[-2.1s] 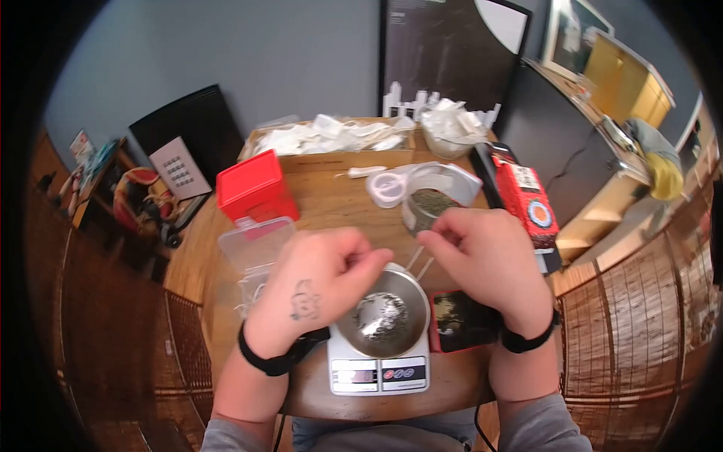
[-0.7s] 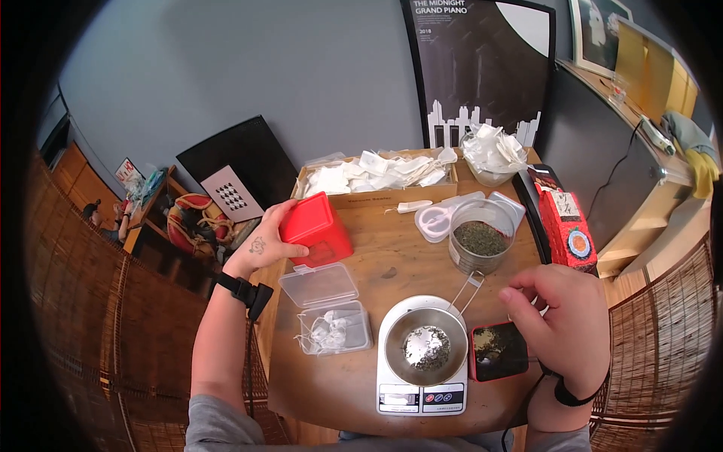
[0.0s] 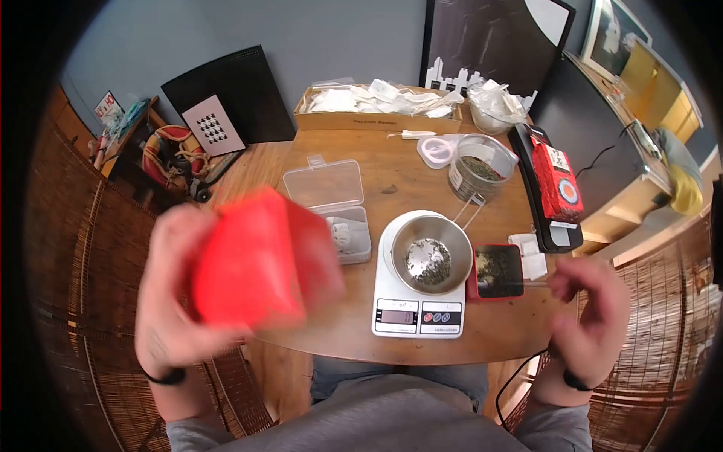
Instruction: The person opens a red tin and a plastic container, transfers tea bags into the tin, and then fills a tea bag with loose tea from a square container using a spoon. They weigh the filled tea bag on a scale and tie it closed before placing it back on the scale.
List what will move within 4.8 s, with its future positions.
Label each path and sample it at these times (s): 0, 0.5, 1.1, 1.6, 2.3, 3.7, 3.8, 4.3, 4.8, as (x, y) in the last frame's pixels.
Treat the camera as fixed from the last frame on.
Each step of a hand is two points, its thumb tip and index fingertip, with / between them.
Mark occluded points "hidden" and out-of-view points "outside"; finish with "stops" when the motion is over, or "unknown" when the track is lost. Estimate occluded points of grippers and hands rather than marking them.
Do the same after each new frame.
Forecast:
red rectangular tin: (285, 262) (437, 390) (426, 344) (427, 302) (434, 282) (422, 308) (422, 313) (432, 303) (434, 301)
red tin lid: (245, 262) (436, 394) (426, 344) (426, 304) (433, 263) (426, 292) (445, 279) (561, 335) (544, 306)
white digital scale: (419, 292) (419, 292) (418, 265) (419, 232) (417, 199) (416, 211) stops
steel bowl with wire handle: (432, 254) (432, 254) (427, 225) (423, 191) (418, 170) stops
left hand: (257, 339)/(212, 221) (410, 420)/(446, 373) (406, 374)/(431, 317) (408, 337)/(429, 274) (417, 310)/(429, 234) (428, 340)/(411, 259) (427, 342)/(408, 260) (417, 345)/(403, 259) (421, 342)/(398, 255)
right hand: (532, 326)/(561, 266) (442, 429)/(468, 365) (440, 382)/(455, 311) (445, 343)/(452, 271) (452, 308)/(464, 231) (406, 335)/(397, 286) (426, 333)/(419, 267) (580, 328)/(579, 313) (568, 310)/(585, 293)

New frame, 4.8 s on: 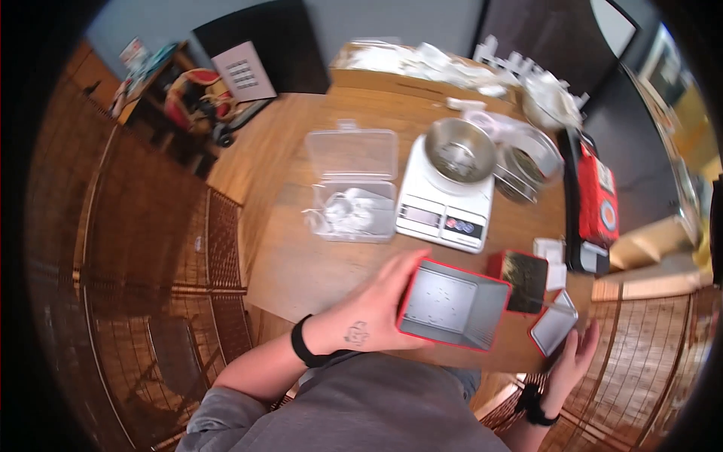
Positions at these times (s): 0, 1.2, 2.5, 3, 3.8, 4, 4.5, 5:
filled white tea bag: hidden (408, 269) (423, 279) stops
filled white tea bag: hidden hidden (365, 204) (409, 222) (459, 281) stops
filled white tea bag: hidden hidden hidden hidden hidden hidden (355, 199) (455, 300)
left hand: (428, 344)/(423, 246) (370, 273)/(377, 262) (365, 210)/(356, 198) (366, 231)/(359, 225) (350, 229)/(349, 221) (343, 220)/(340, 208) (353, 204)/(351, 198) (451, 310)/(464, 299)
right hand: (576, 335)/(595, 322) (554, 353)/(576, 331) (556, 363)/(576, 340) (551, 354)/(566, 334) (553, 360)/(567, 340) (551, 356)/(566, 334) (551, 363)/(565, 343) (548, 363)/(564, 342)

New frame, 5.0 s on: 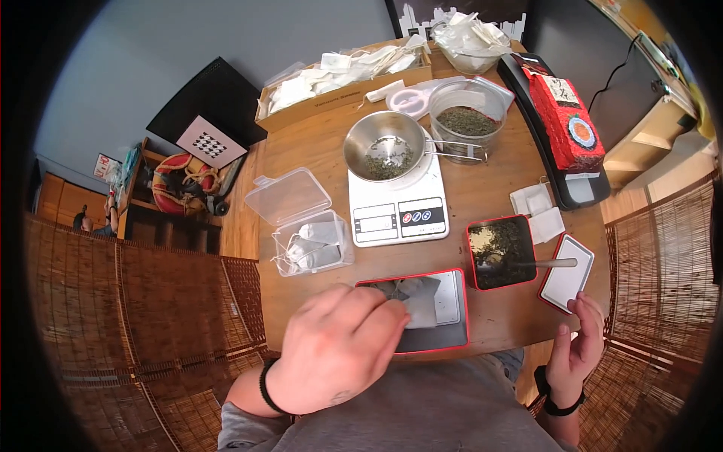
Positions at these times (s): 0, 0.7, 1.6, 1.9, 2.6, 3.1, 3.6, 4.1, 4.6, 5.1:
filled white tea bag: (418, 303) (431, 294) stops
filled white tea bag: hidden hidden (308, 242) (310, 257) (392, 315) stops
filled white tea bag: hidden hidden hidden hidden (302, 245) (302, 245) (302, 245) (290, 240) (403, 339) (406, 311)
left hand: (398, 321)/(400, 310) (283, 263)/(282, 260) (293, 238)/(292, 235) (278, 260)/(277, 255) (367, 343)/(381, 327) (367, 332)/(369, 319) (290, 260)/(287, 249) (273, 244)/(269, 249) (360, 352)/(372, 335) (361, 331)/(372, 316)
right hand: (564, 328)/(576, 302) (568, 321)/(576, 293) (558, 330)/(560, 309) (556, 330)/(558, 311) (550, 331)/(553, 313) (553, 330)/(555, 312) (554, 327)/(555, 307) (552, 329)/(553, 311) (547, 334)/(551, 318) (548, 333)/(550, 316)

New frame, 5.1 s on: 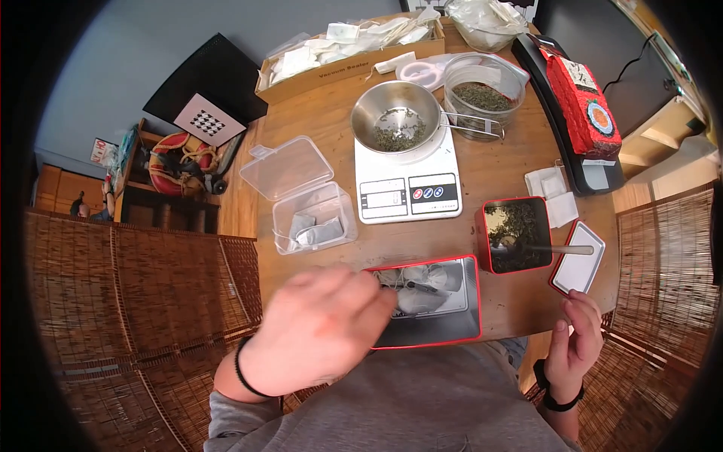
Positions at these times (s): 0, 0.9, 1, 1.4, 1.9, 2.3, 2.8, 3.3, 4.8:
filled white tea bag: (327, 232) (324, 234) (319, 222) (325, 247) (450, 301) stops
filled white tea bag: (302, 226) (302, 226) (302, 226) (302, 226) (302, 226) (302, 226) (305, 233) (301, 224) (397, 317)
left hand: (369, 317)/(382, 300) (301, 233)/(296, 233) (297, 225)/(293, 226) (284, 260)/(280, 255) (411, 332)/(434, 312) (263, 245)/(261, 238) (302, 246)/(283, 242) (286, 232)/(282, 226) (257, 244)/(253, 245)
right hand: (561, 323)/(564, 305) (564, 320)/(568, 301) (564, 320)/(569, 301) (558, 318)/(562, 301) (563, 325)/(567, 308) (563, 318)/(566, 298) (562, 326)/(566, 307) (563, 317)/(565, 296) (611, 305)/(624, 282)

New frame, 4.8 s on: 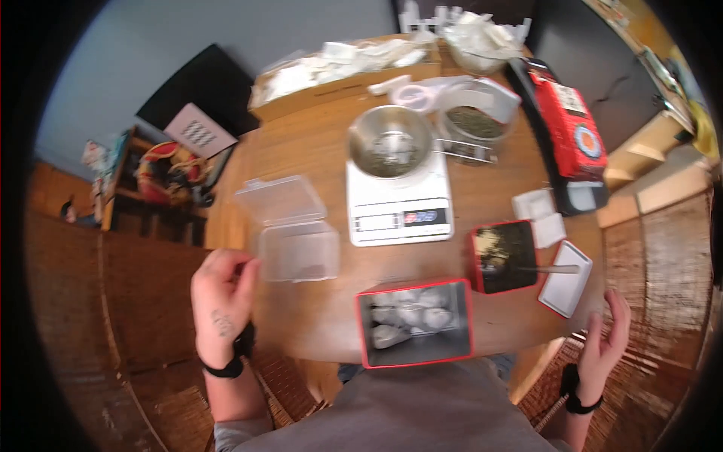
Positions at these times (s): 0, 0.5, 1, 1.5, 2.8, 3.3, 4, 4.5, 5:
red rectangular tin: (413, 323) (413, 323) (413, 323) (413, 323) (404, 321) (404, 328) (417, 324) (349, 350) (192, 156)
red tin lid: (565, 279) (565, 276) (576, 294) (574, 309) (393, 327) (386, 332) (404, 330) (343, 365) (155, 145)
left hand: (253, 264)/(249, 265) (322, 328)/(312, 321) (336, 341)/(329, 335) (332, 351)/(326, 346) (389, 362)/(357, 279) (385, 377)/(364, 287) (401, 373)/(379, 281) (337, 409)/(292, 321) (159, 185)/(141, 145)
right hand: (597, 318)/(610, 296) (553, 319)/(583, 248) (568, 313)/(607, 258) (564, 337)/(580, 305) (425, 363)/(394, 290) (422, 367)/(380, 302) (427, 371)/(395, 303) (515, 406)/(562, 338) (572, 348)/(592, 321)

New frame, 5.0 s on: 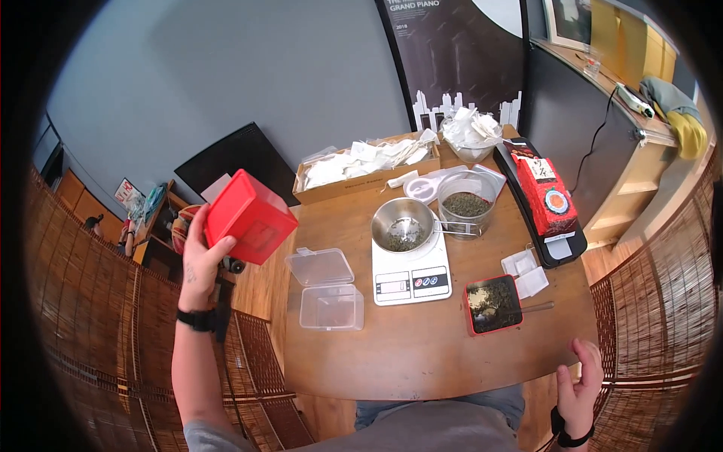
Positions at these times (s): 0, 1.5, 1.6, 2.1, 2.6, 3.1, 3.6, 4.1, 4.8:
red rectangular tin: (256, 223) (324, 219) (324, 219) (324, 219) (324, 219) (324, 219) (326, 217) (241, 304) (448, 417)
red tin lid: (228, 208) (313, 202) (313, 202) (313, 202) (313, 202) (313, 202) (310, 200) (199, 310) (442, 419)
white digital scale: (410, 266) (413, 307) (414, 316) stops
steel bowl with wire handle: (403, 225) (407, 264) (407, 274) (403, 282) stops
left hand: (232, 238)/(212, 204) (260, 270)/(263, 251) (260, 284)/(262, 263) (292, 332)/(288, 311) (290, 309)/(295, 301) (298, 249)/(282, 227) (318, 230)/(303, 194) (225, 351)/(210, 314) (439, 441)/(429, 380)
right hand: (562, 372)/(576, 345) (390, 364)/(406, 316) (393, 371)/(408, 325) (400, 394)/(403, 350) (541, 344)/(538, 344) (540, 342)/(538, 341) (539, 342)/(539, 338) (549, 343)/(545, 338) outside/(404, 436)

